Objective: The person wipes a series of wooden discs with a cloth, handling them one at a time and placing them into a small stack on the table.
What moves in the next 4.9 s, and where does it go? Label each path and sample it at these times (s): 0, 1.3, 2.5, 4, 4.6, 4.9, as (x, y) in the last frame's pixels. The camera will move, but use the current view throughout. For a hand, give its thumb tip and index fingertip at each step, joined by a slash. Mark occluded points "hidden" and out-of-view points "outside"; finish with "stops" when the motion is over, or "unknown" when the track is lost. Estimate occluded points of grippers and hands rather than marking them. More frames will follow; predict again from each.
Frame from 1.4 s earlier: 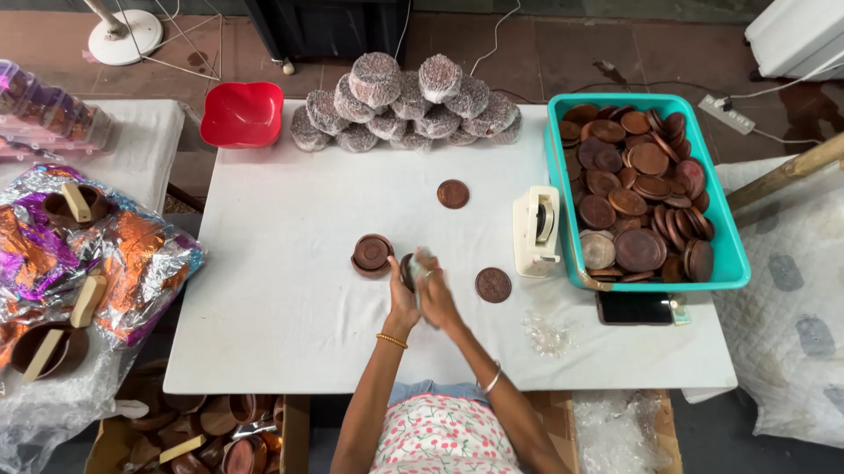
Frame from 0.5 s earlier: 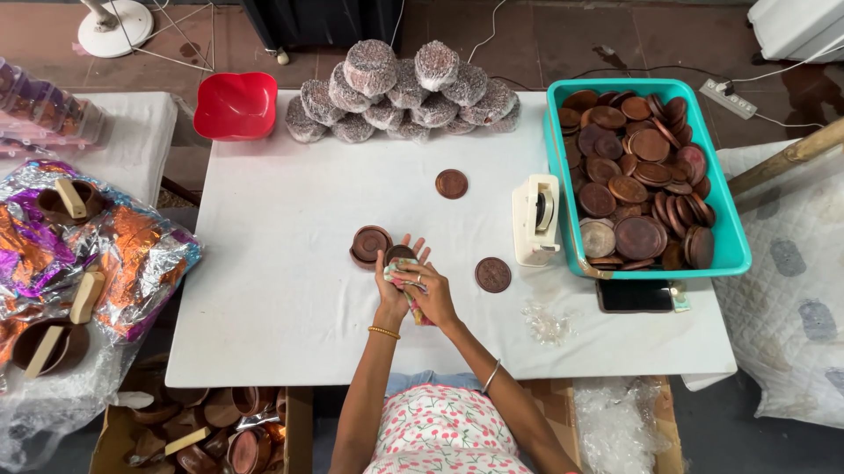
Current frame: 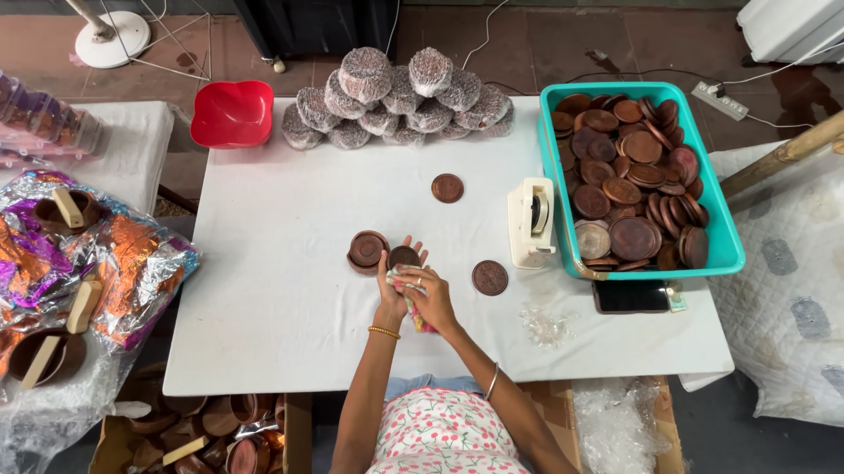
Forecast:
dark brown wooden disc: (404, 261) (417, 270) (418, 262) (428, 280) stops
colourful patterned cloth: (409, 290) (432, 278) (428, 293) (438, 276) (427, 270) (432, 277)
left hand: (383, 251)/(410, 238) (397, 259)/(421, 246) (400, 254)/(421, 246) (442, 290)/(425, 260) (439, 291)/(419, 262) (437, 292)/(418, 264)
right hand: (400, 289)/(394, 276) (430, 262)/(421, 252) (425, 291)/(414, 269) (436, 280)/(424, 268) (433, 275)/(422, 257) (435, 285)/(420, 277)

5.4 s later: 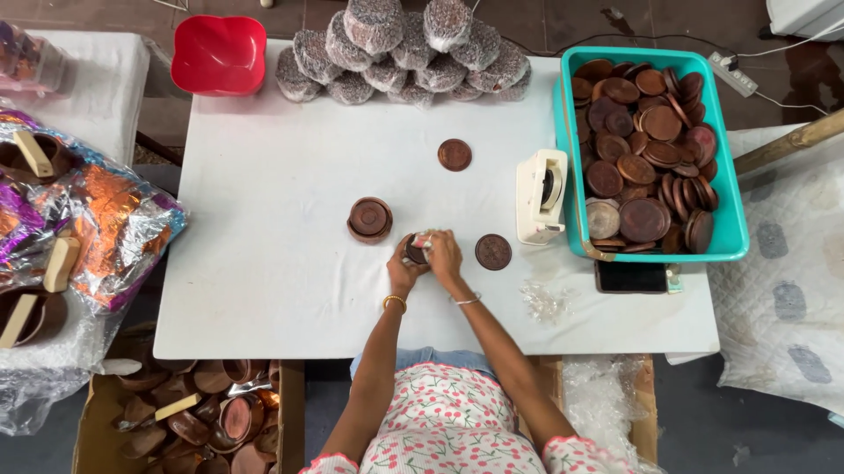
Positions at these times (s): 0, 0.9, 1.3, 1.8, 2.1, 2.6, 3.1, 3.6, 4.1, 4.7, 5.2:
colourful patterned cloth: (423, 244) (428, 245) (423, 242) (430, 240) (422, 240) (413, 256) (412, 245) (418, 246) (414, 246) (415, 260) (412, 253)
left hand: (432, 262)/(411, 234) (432, 263)/(409, 231) (430, 260)/(408, 232) (430, 261)/(407, 230) (428, 261)/(407, 230) (415, 261)/(404, 232) (421, 263)/(404, 234) (420, 266)/(404, 236) (421, 260)/(403, 233) (417, 261)/(403, 230) (416, 255)/(402, 229)
right hand: (424, 245)/(415, 236) (434, 255)/(423, 247) (429, 251)/(421, 238) (426, 247)/(420, 237) (423, 245)/(417, 236) (414, 263)/(405, 249) (418, 243)/(410, 228) (412, 247)/(410, 242) (417, 246)/(410, 226) (410, 255)/(404, 247) (416, 255)/(408, 252)

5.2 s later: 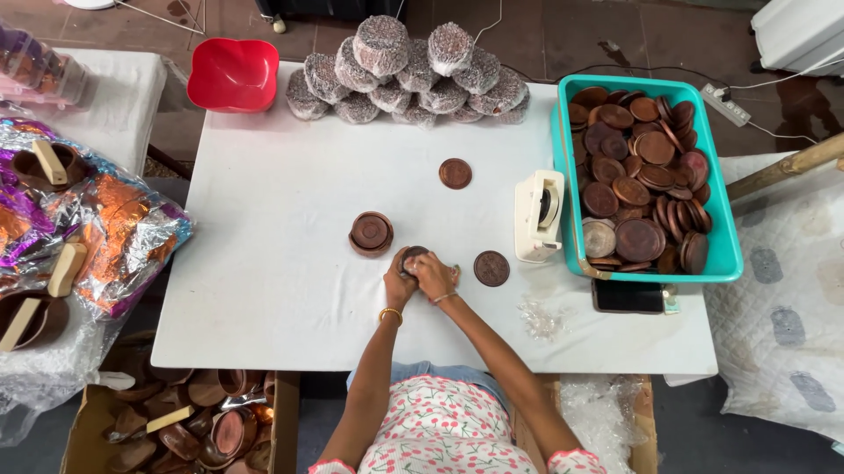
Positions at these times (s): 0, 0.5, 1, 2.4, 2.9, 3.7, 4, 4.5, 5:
colourful patterned cloth: (415, 267) (433, 269) (434, 285) (429, 267) (426, 263) (418, 267) (423, 271) stops

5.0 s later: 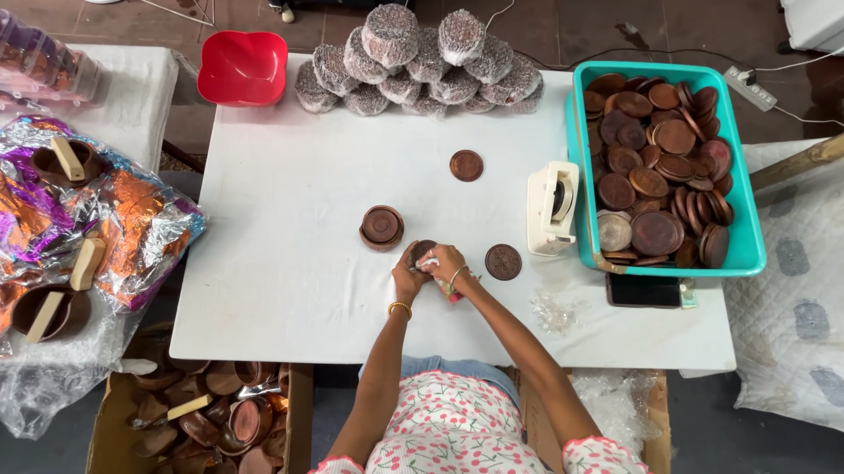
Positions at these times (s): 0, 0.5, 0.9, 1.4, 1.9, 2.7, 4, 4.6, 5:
colourful patterned cloth: (434, 270) (455, 271) (437, 269) (434, 272) (432, 271) (431, 271) (432, 270) (436, 277) (435, 270)
right hand: (422, 264)/(420, 258) (425, 248)/(421, 244) (417, 262)/(418, 258) (418, 264)/(417, 259) (416, 254)/(414, 251) (414, 268)/(416, 260) (415, 263)/(417, 255) (431, 254)/(437, 251) (423, 245)/(426, 242)

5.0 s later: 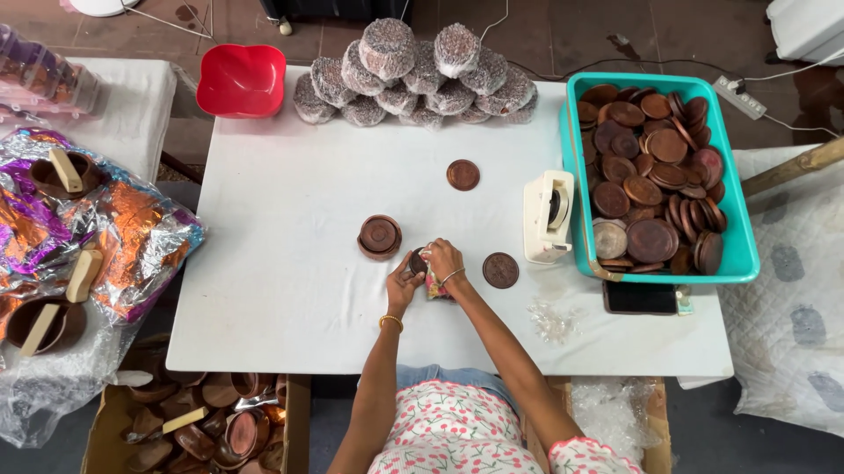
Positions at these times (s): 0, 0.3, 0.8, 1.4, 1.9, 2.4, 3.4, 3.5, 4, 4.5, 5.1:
dark brown wooden disc: (419, 262) (426, 262) (422, 263) (423, 260) (423, 258) (422, 260) (417, 262) (418, 262) (421, 246) (428, 236) (415, 226)
colourful patterned cloth: (434, 276) (436, 288) (436, 279) (435, 280) (436, 284) (436, 286) (422, 271) (423, 275) (439, 256) (439, 245) (426, 232)
left hand: (424, 274)/(412, 249) (422, 274)/(413, 251) (423, 273)/(414, 253) (423, 270)/(411, 248) (422, 269)/(411, 248) (427, 282)/(411, 248) (416, 278)/(408, 250) (421, 279)/(408, 251) (423, 259)/(414, 236) (430, 238)/(427, 217) (406, 230)/(419, 218)
right hand: (422, 252)/(425, 249) (427, 274)/(433, 269) (426, 255)/(429, 252) (430, 256)/(435, 254) (428, 267)/(428, 262) (427, 266)/(432, 263) (419, 257)/(417, 257) (414, 264)/(414, 263) (441, 249)/(443, 238) (442, 227)/(434, 214) (411, 242)/(420, 213)

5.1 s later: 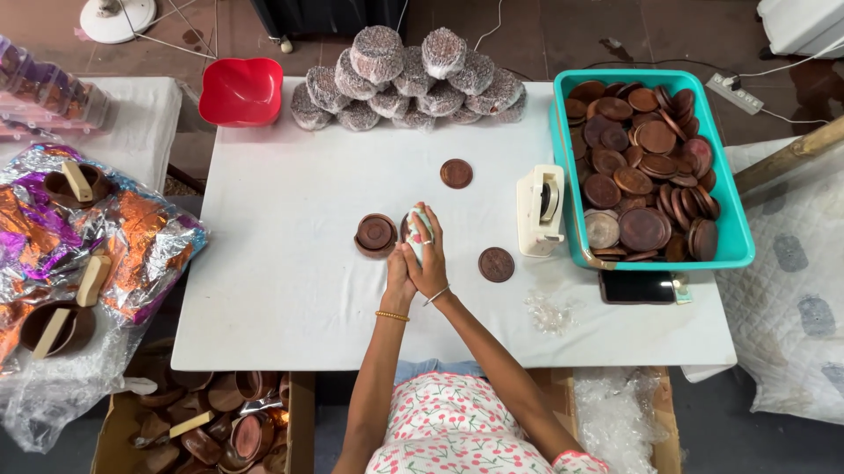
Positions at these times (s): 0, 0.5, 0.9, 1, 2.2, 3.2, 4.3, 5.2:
dark brown wooden disc: (410, 230) (443, 262) (431, 246) (419, 236) (429, 263) (396, 243) hidden (415, 255)
colourful patterned cloth: (418, 233) (455, 262) (436, 241) (430, 232) (452, 247) (399, 259) (405, 252) (421, 254)
left hand: (401, 235)/(415, 223) (433, 255)/(438, 242) (428, 245)/(438, 240) (420, 239)/(430, 234) (409, 244)/(437, 246) (371, 236)/(400, 222) (400, 245)/(419, 244) (419, 268)/(422, 244)
right hand: (403, 243)/(412, 215) (434, 225)/(419, 242) (442, 232)/(433, 223) (431, 242)/(432, 223) (465, 215)/(464, 218) (386, 268)/(373, 249) (403, 250)/(397, 240) (429, 241)/(418, 226)

